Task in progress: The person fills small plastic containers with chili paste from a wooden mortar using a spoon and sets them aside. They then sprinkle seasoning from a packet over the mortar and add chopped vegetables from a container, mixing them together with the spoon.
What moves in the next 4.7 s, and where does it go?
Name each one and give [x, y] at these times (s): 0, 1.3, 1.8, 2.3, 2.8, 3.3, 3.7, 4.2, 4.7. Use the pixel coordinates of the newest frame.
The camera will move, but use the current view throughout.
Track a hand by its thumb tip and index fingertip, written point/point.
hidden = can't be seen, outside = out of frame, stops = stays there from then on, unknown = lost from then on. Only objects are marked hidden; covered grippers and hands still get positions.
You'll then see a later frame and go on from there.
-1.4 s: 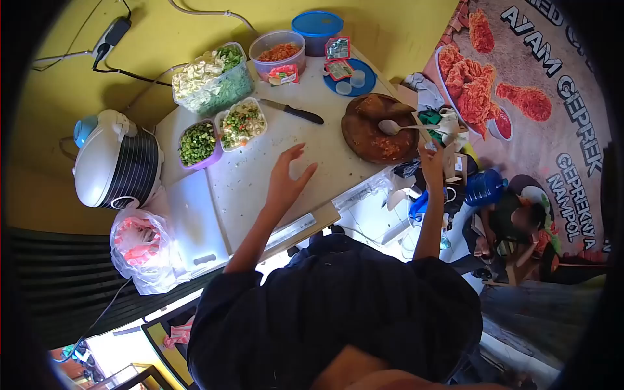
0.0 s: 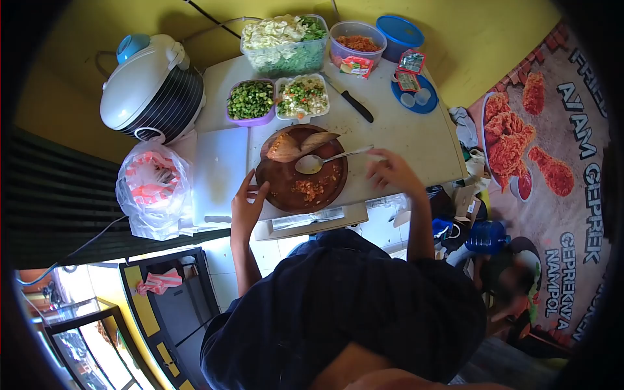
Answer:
small clear lidded sauce cup: [422, 97] [398, 113] [285, 156] [251, 173] [237, 183] [222, 180] [221, 159] [238, 140] [247, 172]
small clear lidded sauce cup: [422, 97] [398, 112] [287, 157] [253, 176] [238, 186] [230, 181] [212, 175] [213, 151] [212, 153]
red and green seasoning packet: [407, 81] [382, 104] [383, 109] stops
left hand: [267, 185]/[253, 171] [262, 177]/[253, 164] [290, 176]/[279, 147] [262, 189]/[249, 164] [249, 190]/[241, 167] [241, 187]/[228, 166] [221, 179]/[208, 163] [223, 155]/[205, 142] [261, 181]/[257, 156]
right hand: [371, 164]/[368, 155] [389, 117]/[397, 102] [300, 163]/[282, 135] [275, 181]/[264, 149] [258, 189]/[249, 168] [245, 188]/[236, 172] [248, 158]/[241, 142] [262, 138]/[256, 125] [270, 175]/[251, 172]

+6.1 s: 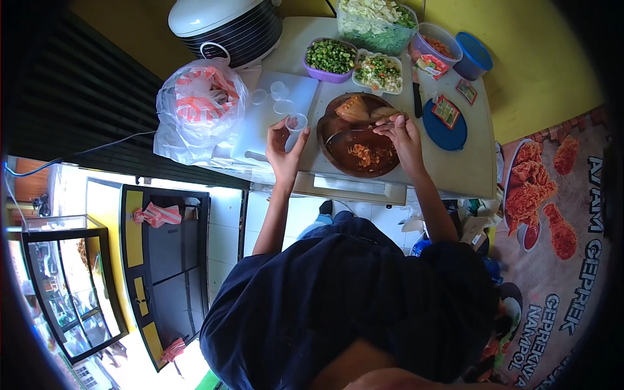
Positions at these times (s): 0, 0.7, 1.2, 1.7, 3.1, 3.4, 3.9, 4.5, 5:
metal spoon: [357, 131] [378, 126] [396, 124] [393, 143] [388, 132] stops
small clear lidded sauce cup: [295, 124] [296, 123] [317, 131] [319, 103] [308, 129] [307, 130] [290, 132] [285, 133] [297, 133]
left hand: [306, 131]/[290, 120] [306, 131]/[290, 120] [329, 137]/[309, 124] [330, 110]/[309, 97] [316, 137]/[301, 122] [316, 137]/[301, 122] [303, 137]/[283, 124] [295, 137]/[279, 126] [308, 139]/[289, 125]
right hand: [400, 116]/[389, 119] [422, 124]/[413, 127] [438, 148]/[430, 144] [432, 155]/[422, 153] [426, 138]/[418, 132] [425, 140]/[433, 132] [349, 166]/[346, 162] [348, 172]/[346, 165] [350, 51]/[350, 44]

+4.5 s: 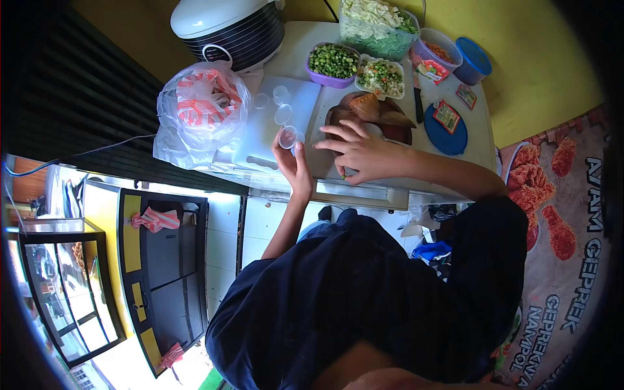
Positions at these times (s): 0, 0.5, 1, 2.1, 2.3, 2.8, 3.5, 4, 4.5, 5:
metal spoon: [376, 132] [376, 132] [376, 132] [429, 141] [424, 149] [400, 164] [387, 164] [403, 143] [414, 134] [411, 109]
small clear lidded sauce cup: [289, 137] [300, 138] [301, 138] [312, 135] [320, 148] [340, 169] [351, 160] [353, 138] [364, 137] [376, 143]
left hand: [299, 142]/[283, 130] [311, 144]/[292, 130] [313, 143]/[294, 130] [323, 143]/[302, 128] [326, 158]/[310, 142] [347, 182]/[339, 161] [358, 171]/[353, 149] [361, 150]/[349, 126] [367, 150]/[364, 128] [376, 154]/[377, 135]
right hand: [352, 177]/[350, 170] [353, 56]/[353, 49] [421, 126]/[428, 125] [453, 143]/[435, 144] [450, 153]/[432, 157] [425, 177]/[410, 180] [414, 174]/[400, 178] [433, 158]/[417, 160] [447, 124]/[431, 135] [409, 73]/[406, 98]

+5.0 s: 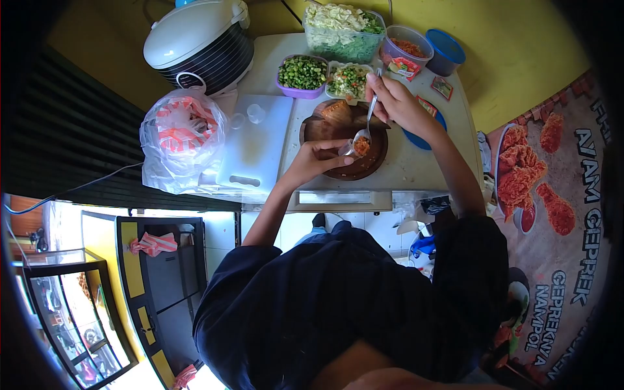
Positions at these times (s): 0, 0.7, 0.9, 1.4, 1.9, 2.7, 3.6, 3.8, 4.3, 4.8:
metal spoon: [370, 115] [359, 98] [364, 97] [367, 105] [362, 128] [381, 137] [378, 134] [372, 138] [368, 144] [359, 136]
small clear lidded sauce cup: [349, 149] [346, 127] [347, 126] [342, 124] [336, 119] [332, 118] [335, 122] [335, 123] [333, 131] [286, 146]
left hand: [349, 160]/[349, 142] [338, 145]/[343, 138] [338, 143]/[344, 138] [336, 134]/[340, 124] [334, 123]/[337, 115] [335, 130]/[326, 110] [336, 136]/[323, 116] [339, 137]/[327, 117] [337, 145]/[326, 124] [295, 156]/[279, 142]
right hand: [369, 77]/[371, 103] [366, 70]/[361, 91] [381, 73]/[370, 91] [412, 108]/[390, 112] [376, 174]/[370, 156] [410, 191]/[392, 169] [411, 176]/[394, 162] [405, 179]/[390, 166] [405, 176]/[388, 168] [393, 140]/[377, 143]

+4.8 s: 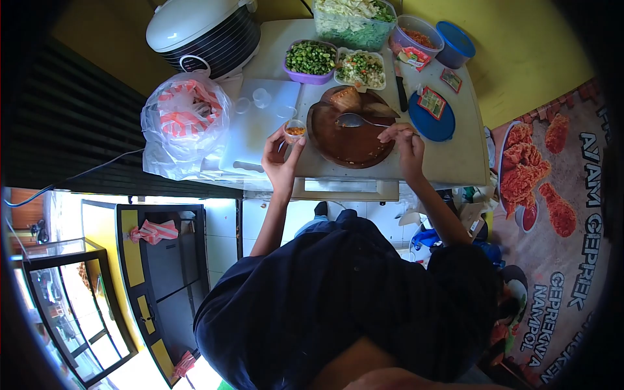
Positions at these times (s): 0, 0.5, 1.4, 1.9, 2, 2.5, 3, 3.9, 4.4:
metal spoon: [370, 123] [395, 136] [388, 147] [369, 152] [369, 148] [378, 135] [369, 144] [378, 130] [382, 130]
small clear lidded sauce cup: [293, 132] [297, 132] [300, 132] [300, 131] [301, 132] [332, 134] [333, 125] [345, 129] [340, 122]
left hand: [302, 141]/[286, 127] [304, 142]/[288, 128] [307, 142]/[292, 126] [308, 142]/[291, 128] [308, 142]/[293, 128] [334, 149]/[324, 129] [338, 138]/[327, 118] [349, 145]/[339, 120] [345, 137]/[334, 112]
right hand: [404, 129]/[387, 132] [430, 128]/[413, 135] [414, 128]/[405, 148] [405, 142]/[391, 155] [410, 139]/[394, 151] [418, 151]/[400, 153] [397, 194]/[381, 180] [425, 134]/[413, 139] [427, 133]/[416, 140]

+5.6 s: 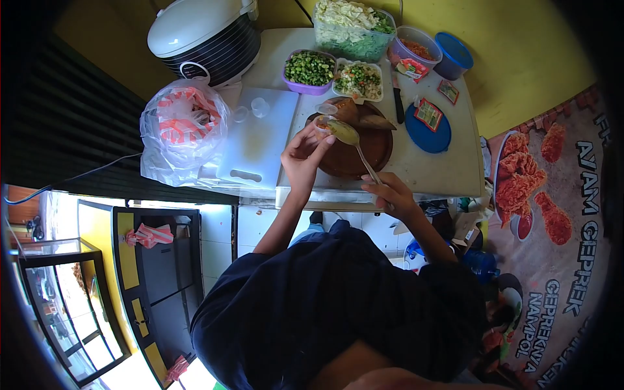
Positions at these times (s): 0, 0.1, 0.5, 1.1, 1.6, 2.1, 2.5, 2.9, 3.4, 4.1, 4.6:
metal spoon: [361, 154] [360, 155] [372, 155] [375, 144] [382, 144] [365, 154] stops
small clear lidded sauce cup: [323, 127] [323, 125] [326, 123] [334, 133] [322, 136] [324, 148] [334, 142] [325, 131] [319, 142] [317, 148] [327, 142]
left hand: [329, 140]/[317, 120] [329, 138]/[317, 118] [332, 136]/[317, 117] [336, 147]/[322, 123] [327, 149]/[313, 129] [326, 163]/[314, 140] [336, 158]/[327, 135] [328, 148]/[315, 118] [315, 158]/[312, 133] [313, 162]/[311, 142] [324, 157]/[320, 135]
right hand: [369, 198]/[363, 186] [371, 201]/[359, 188] [382, 196]/[374, 185] [406, 184]/[389, 167] [415, 159]/[402, 147] [409, 148]/[421, 130] [359, 127]/[351, 99] [329, 148]/[325, 117] [324, 152]/[320, 128] [321, 155]/[318, 137] [330, 149]/[327, 132]

